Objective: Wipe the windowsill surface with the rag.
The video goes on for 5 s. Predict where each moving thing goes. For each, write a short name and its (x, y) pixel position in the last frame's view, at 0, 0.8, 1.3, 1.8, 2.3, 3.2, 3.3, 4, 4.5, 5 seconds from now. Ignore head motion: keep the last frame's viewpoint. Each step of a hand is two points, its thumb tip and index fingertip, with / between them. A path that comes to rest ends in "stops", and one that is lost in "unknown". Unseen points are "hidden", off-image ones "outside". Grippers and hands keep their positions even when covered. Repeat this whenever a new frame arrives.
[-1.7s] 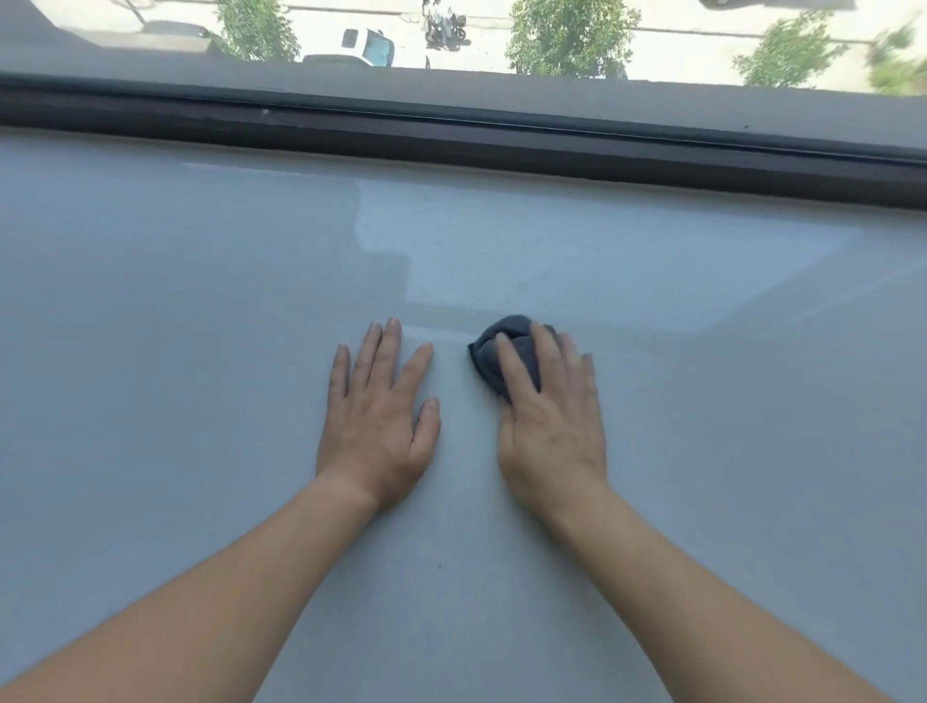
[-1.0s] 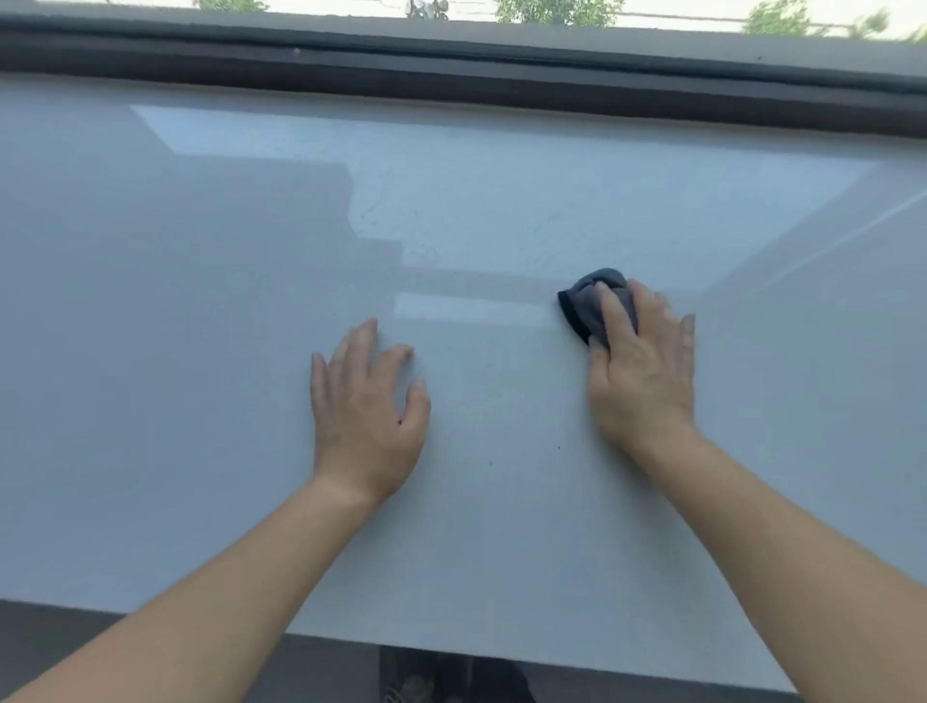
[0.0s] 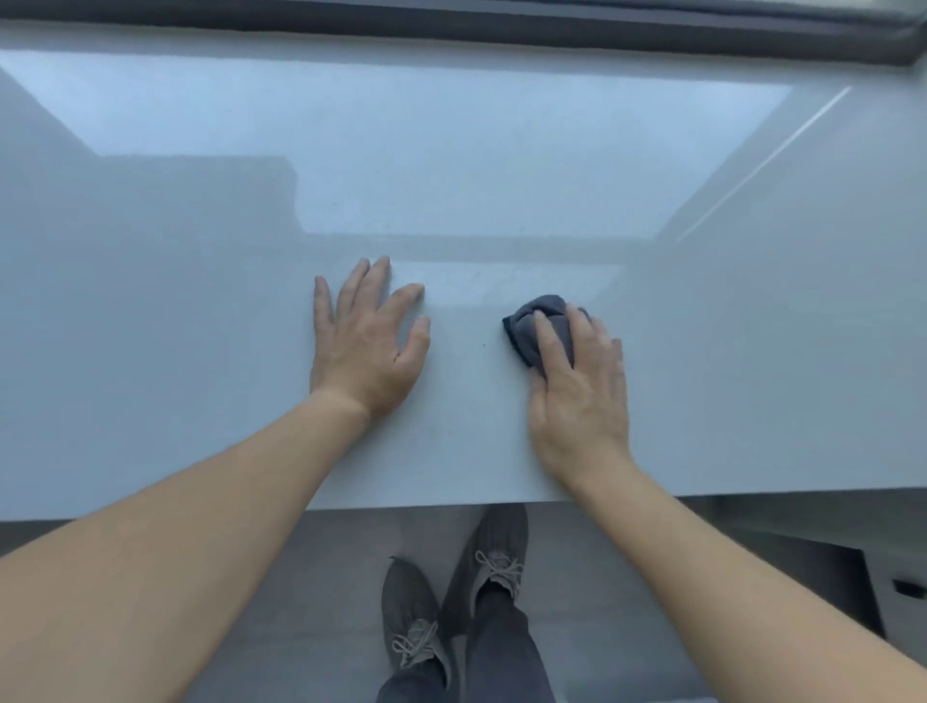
dark gray rag: (546, 333) (623, 354) (656, 242) (637, 178) (576, 140) (521, 74) (522, 76) (651, 73) (632, 133) (638, 210)
left hand: (419, 319)/(417, 288) (502, 292)/(490, 253) (522, 277)/(503, 239) (529, 278)/(503, 236) (515, 237)/(490, 217) (499, 118)/(475, 90) (499, 119)/(475, 92) (509, 128)/(493, 110) (586, 240)/(562, 209) (585, 244)/(561, 206)
right hand: (544, 377)/(543, 319) (638, 396)/(627, 342) (659, 279)/(657, 228) (629, 213)/(629, 165) (579, 174)/(572, 126) (524, 101)/(521, 62) (533, 104)/(522, 66) (636, 91)/(647, 61) (631, 162)/(631, 122) (645, 245)/(633, 201)

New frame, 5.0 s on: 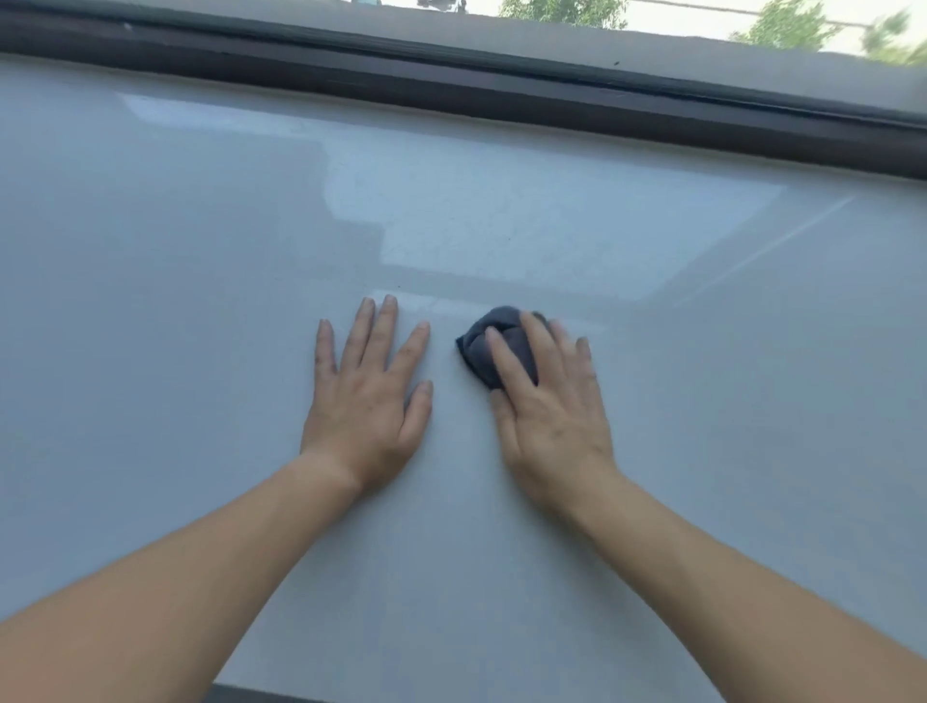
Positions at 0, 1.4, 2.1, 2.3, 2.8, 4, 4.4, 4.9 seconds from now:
dark gray rag: (501, 345) (417, 598) (631, 564) (572, 610) (616, 435) (583, 184) (711, 168) (786, 189)
left hand: (422, 381)/(417, 323) (392, 506)/(397, 435) (470, 492)/(475, 431) (513, 445)/(506, 389) (522, 450)/(505, 380) (539, 276)/(518, 221) stops
right hand: (502, 390)/(499, 332) (420, 656)/(405, 589) (618, 613)/(639, 547) (592, 662)/(572, 600) (632, 471)/(616, 417) (582, 218)/(582, 166) (710, 197)/(723, 155) (776, 215)/(797, 179)

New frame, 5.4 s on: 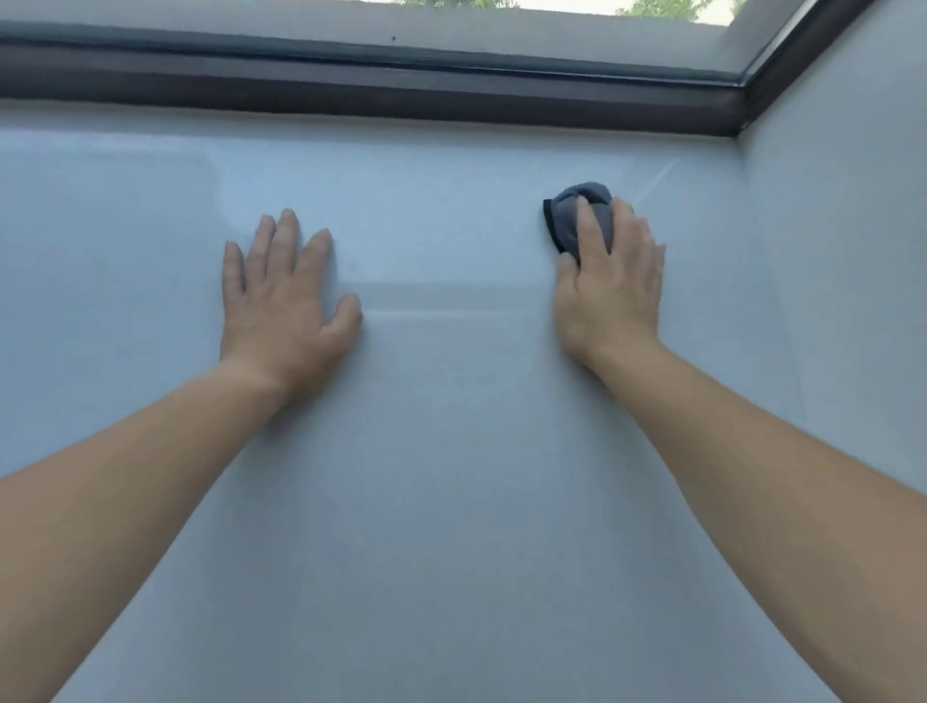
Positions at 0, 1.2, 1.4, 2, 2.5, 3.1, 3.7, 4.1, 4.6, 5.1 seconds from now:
dark gray rag: (582, 220) (486, 539) (592, 435) (515, 666) (630, 655) (706, 359) (592, 296) (635, 196) (604, 144) (676, 147)
left hand: (343, 296)/(315, 233) (419, 457)/(397, 380) (422, 459)/(402, 382) (437, 477)/(433, 418) (521, 453)/(518, 392) (508, 400)/(489, 335) (510, 400)/(484, 338) (511, 351)/(485, 304) (534, 256)/(512, 196) (535, 256)/(511, 200)
right hand: (570, 258)/(587, 206) (511, 594)/(481, 523) (578, 483)/(592, 416) outside/(509, 657) outside/(627, 641) (690, 404)/(715, 345) (589, 343)/(590, 278) (613, 231)/(633, 177) (585, 178)/(609, 119) (666, 200)/(644, 153)

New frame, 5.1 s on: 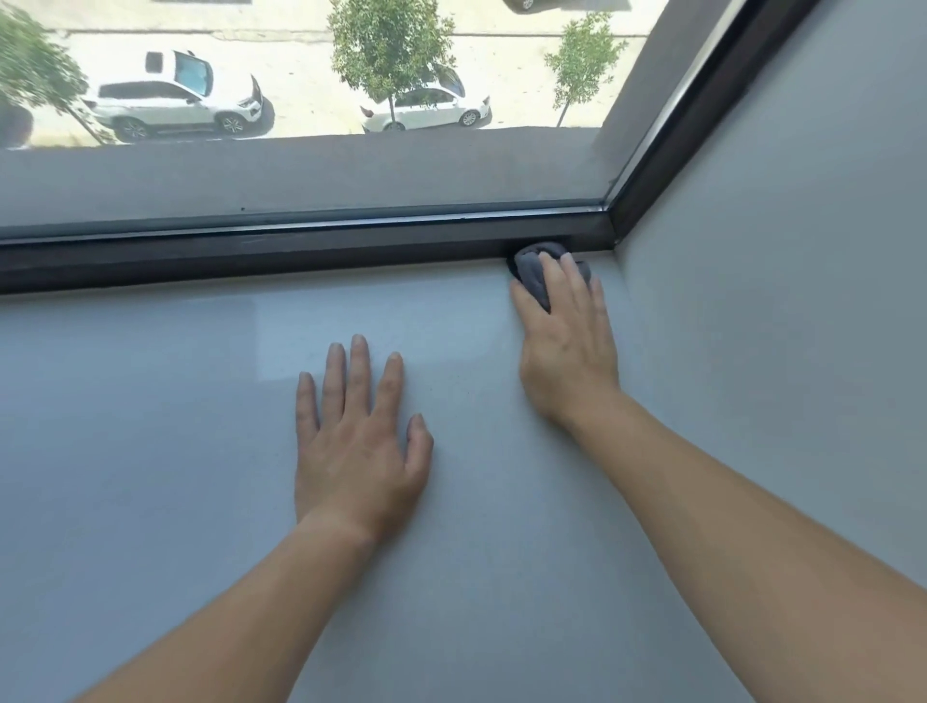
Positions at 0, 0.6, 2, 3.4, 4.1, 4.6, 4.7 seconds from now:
dark gray rag: (549, 275) (633, 419) (647, 474) (700, 629) outside outside outside
left hand: (412, 414)/(387, 351) (412, 416)/(385, 350) (458, 686)/(437, 587) outside/(436, 686) outside/(436, 699) outside outside
right hand: (547, 329)/(523, 279) (591, 452)/(610, 392) (589, 511)/(614, 453) (643, 689)/(657, 601) outside outside outside

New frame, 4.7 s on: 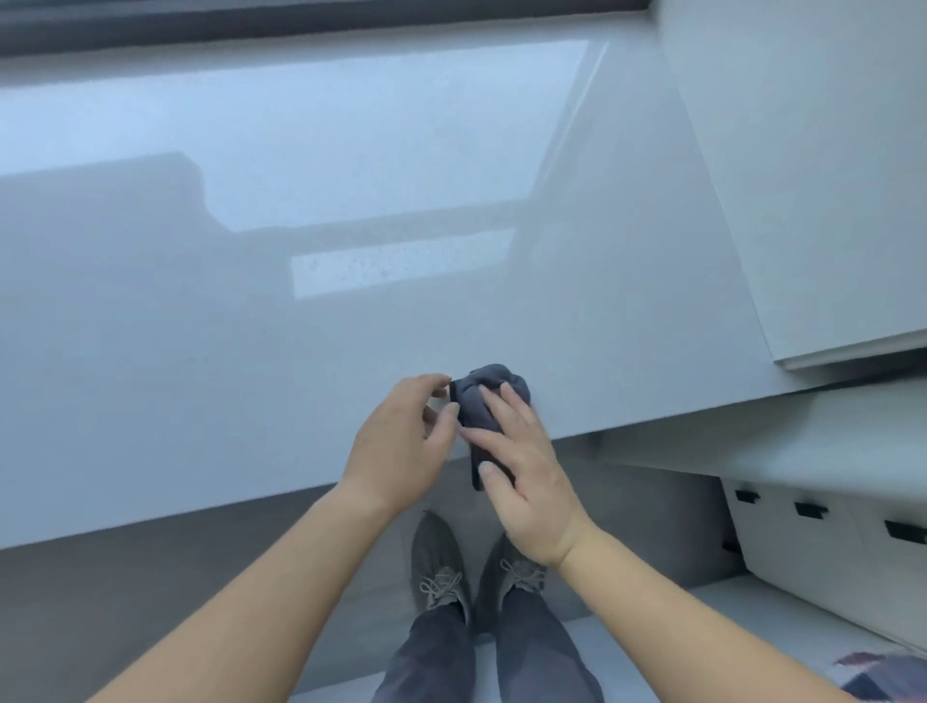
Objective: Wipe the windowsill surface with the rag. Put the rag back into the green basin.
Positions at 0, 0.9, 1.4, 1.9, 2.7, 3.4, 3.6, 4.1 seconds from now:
dark gray rag: (490, 410) (385, 482) outside hidden hidden outside outside outside
left hand: (451, 405)/(451, 379) (342, 486)/(333, 477) outside unknown
right hand: (486, 459)/(460, 428) (416, 469)/(414, 433) outside unknown

